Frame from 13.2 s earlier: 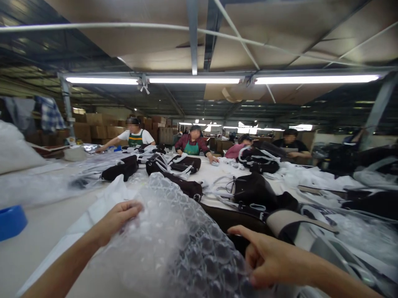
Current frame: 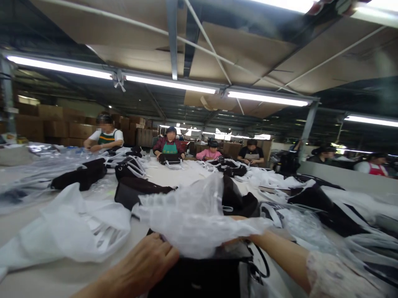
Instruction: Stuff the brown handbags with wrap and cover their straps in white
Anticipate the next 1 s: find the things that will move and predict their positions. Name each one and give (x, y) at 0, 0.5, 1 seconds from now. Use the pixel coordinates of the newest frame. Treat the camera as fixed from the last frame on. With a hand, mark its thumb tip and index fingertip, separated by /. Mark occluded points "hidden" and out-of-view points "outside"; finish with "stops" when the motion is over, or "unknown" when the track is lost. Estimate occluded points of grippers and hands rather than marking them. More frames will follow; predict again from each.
left hand: (166, 258)/(168, 266) (168, 255)/(172, 263) (164, 275)/(169, 271)

